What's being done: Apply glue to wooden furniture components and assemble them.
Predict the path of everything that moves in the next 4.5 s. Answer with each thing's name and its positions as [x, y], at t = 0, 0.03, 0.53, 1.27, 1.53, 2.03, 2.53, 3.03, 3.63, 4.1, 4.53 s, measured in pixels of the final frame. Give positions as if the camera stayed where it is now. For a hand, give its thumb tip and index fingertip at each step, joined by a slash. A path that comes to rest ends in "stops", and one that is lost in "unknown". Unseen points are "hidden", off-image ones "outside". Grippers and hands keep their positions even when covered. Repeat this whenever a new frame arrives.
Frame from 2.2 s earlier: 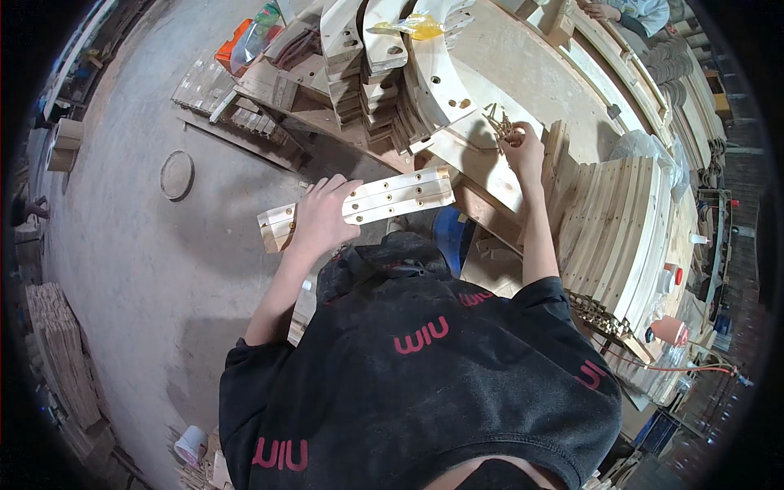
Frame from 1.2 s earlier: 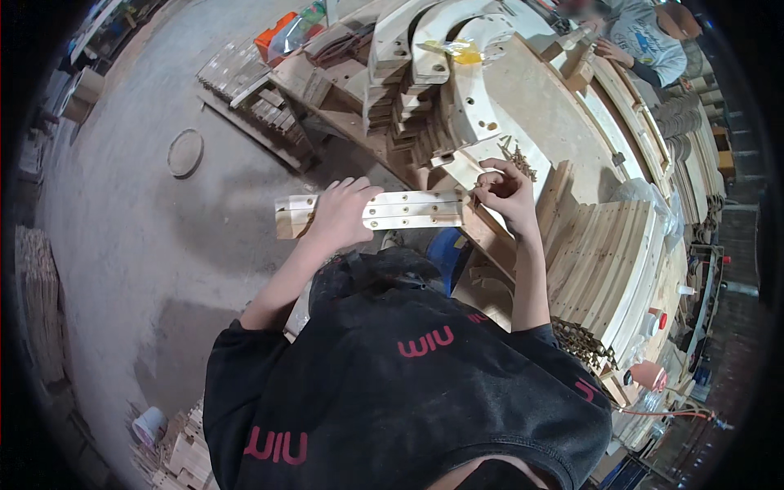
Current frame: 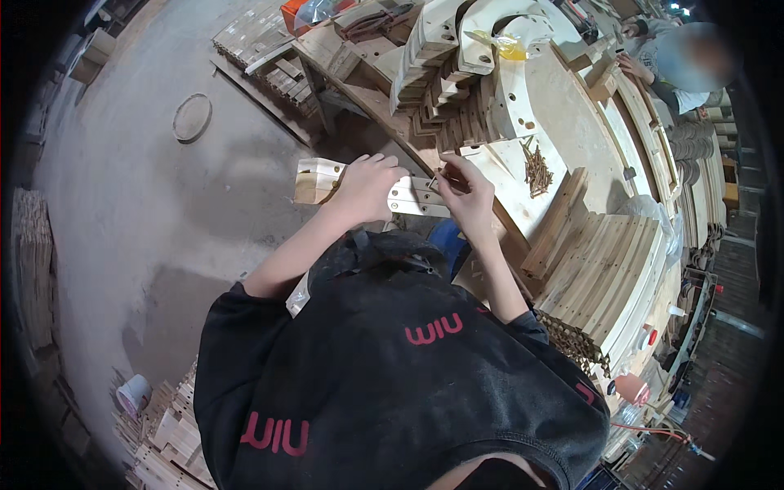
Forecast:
right hand: [439, 178]/[443, 157] [439, 178]/[442, 158] [438, 180]/[445, 148] [452, 177]/[458, 140] [451, 174]/[461, 138] [447, 170]/[453, 135] [466, 167]/[469, 136] [471, 171]/[466, 150] [457, 177]/[455, 160] [466, 180]/[468, 160] [527, 143]/[537, 138]

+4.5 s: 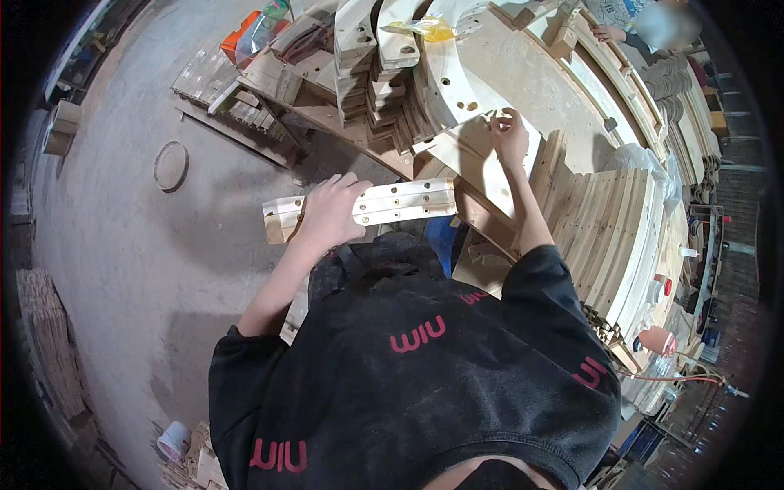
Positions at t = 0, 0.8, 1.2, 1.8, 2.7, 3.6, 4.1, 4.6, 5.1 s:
right hand: [492, 120]/[501, 112] [489, 123]/[493, 109] [491, 111]/[500, 104] [494, 127]/[507, 117] [501, 117]/[510, 108] [499, 102]/[500, 94] [501, 99]/[506, 92] [451, 165]/[452, 150] [405, 192]/[403, 180]

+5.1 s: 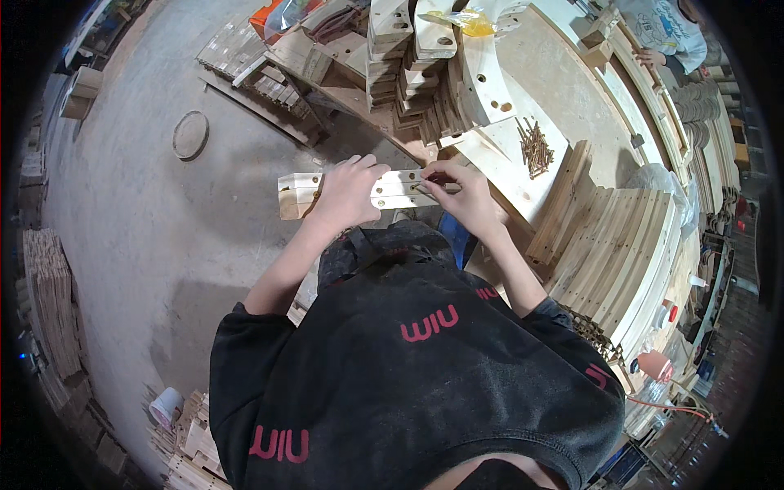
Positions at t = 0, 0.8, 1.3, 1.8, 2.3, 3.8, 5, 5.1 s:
right hand: [428, 184]/[427, 172] [522, 143]/[531, 134] [525, 147]/[533, 136] [516, 147]/[521, 132] [468, 172]/[474, 147] [534, 169]/[551, 161] [460, 186]/[462, 166] [442, 190]/[443, 174]

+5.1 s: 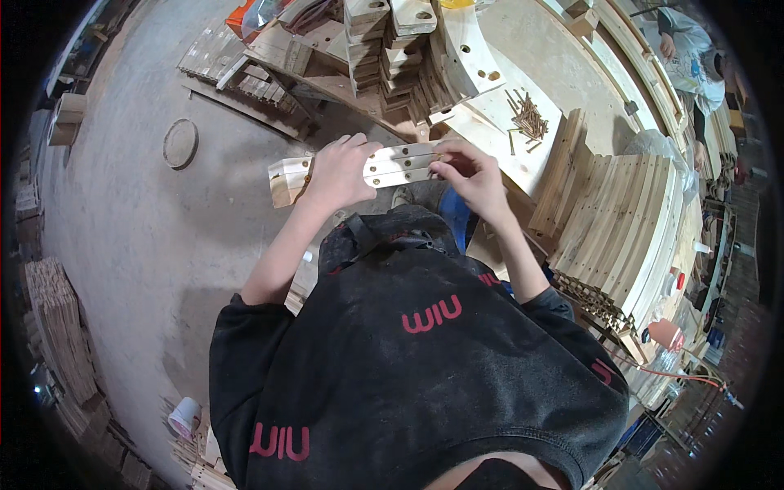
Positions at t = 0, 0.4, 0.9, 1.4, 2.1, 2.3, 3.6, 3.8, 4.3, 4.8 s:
stack of curved wooden pieces: [368, 169] [365, 170] [363, 168] [359, 168] [358, 171] [356, 172] [368, 178] [398, 184] [535, 129] [533, 39]
left hand: [368, 187]/[376, 152] [366, 187]/[374, 153] [363, 185]/[372, 149] [361, 186]/[369, 150] [360, 186]/[368, 150] [358, 187]/[367, 151] [368, 194]/[376, 171] [398, 201]/[414, 177] [382, 223]/[386, 200] [308, 238]/[307, 233]
right hand: [435, 168]/[435, 151] [415, 170]/[417, 157] [412, 178]/[411, 163] [442, 162]/[451, 153] [433, 174]/[436, 165] [431, 178]/[434, 166] [386, 162]/[372, 177] [429, 170]/[402, 178] [558, 123]/[542, 138] [554, 33]/[541, 39]

